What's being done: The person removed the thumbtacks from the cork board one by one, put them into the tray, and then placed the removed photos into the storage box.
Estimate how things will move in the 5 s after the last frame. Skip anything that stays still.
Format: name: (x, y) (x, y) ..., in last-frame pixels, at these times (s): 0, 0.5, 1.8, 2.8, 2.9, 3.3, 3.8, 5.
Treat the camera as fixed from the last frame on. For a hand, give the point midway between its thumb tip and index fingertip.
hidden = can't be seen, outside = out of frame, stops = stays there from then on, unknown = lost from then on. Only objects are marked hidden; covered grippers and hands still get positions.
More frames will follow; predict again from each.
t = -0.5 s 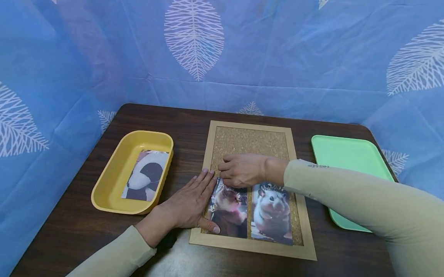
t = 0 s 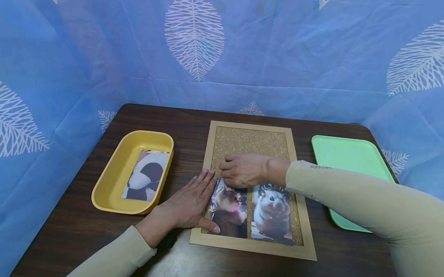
right hand: (235, 181) (234, 181) (233, 180) (233, 180) (233, 180) (233, 178) (236, 176) (276, 162)

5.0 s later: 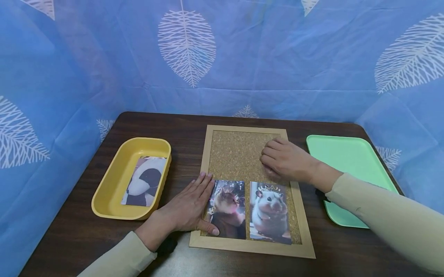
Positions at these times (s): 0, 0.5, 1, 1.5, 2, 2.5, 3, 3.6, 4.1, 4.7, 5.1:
right hand: (270, 163) (296, 153) (330, 148) (351, 157) (348, 163) (345, 165) (332, 158) (292, 166) (254, 192) (245, 208) (245, 208)

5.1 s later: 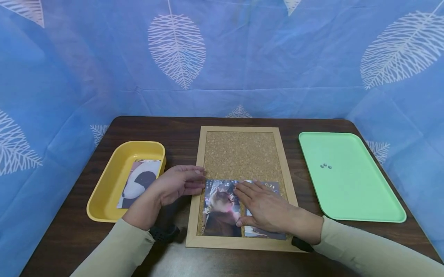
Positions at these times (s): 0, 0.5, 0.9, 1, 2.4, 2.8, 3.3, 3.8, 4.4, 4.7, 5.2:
dark photo of a brown hamster: (223, 208) (223, 208) (223, 208) (223, 208) (222, 206) (218, 201) (213, 190) (205, 188) (173, 180) (141, 175) (119, 176)
left hand: (208, 172) (207, 172) (214, 171) (216, 172) (220, 195) (216, 189) (210, 178) (204, 175) (173, 167) (145, 161) (124, 162)

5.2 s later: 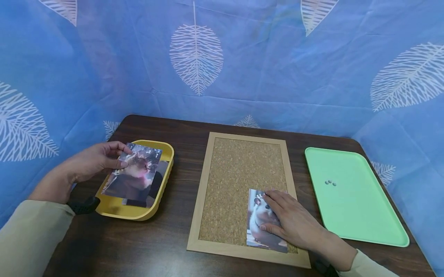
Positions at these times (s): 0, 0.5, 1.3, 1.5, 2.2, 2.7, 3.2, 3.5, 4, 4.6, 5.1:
dark photo of a brown hamster: (134, 172) (142, 179) (145, 181) (145, 182) (153, 184) stops
left hand: (136, 160) (144, 166) (148, 171) (148, 171) (142, 172) (194, 183) (253, 212) (261, 212) unknown
right hand: (267, 210) (267, 210) (267, 210) (267, 210) (268, 208) (277, 200) (284, 193) (283, 194) (282, 193) (281, 192) (278, 188)

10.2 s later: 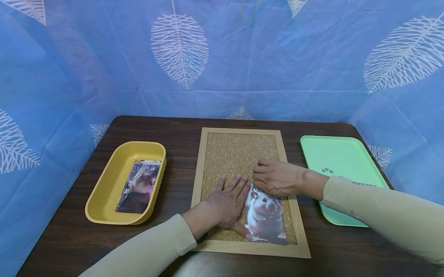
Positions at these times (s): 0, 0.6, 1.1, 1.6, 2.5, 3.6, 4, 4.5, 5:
right hand: (265, 186) (264, 183) (265, 180) (271, 175) (301, 164) (344, 171) (346, 174) (345, 175) (330, 172)

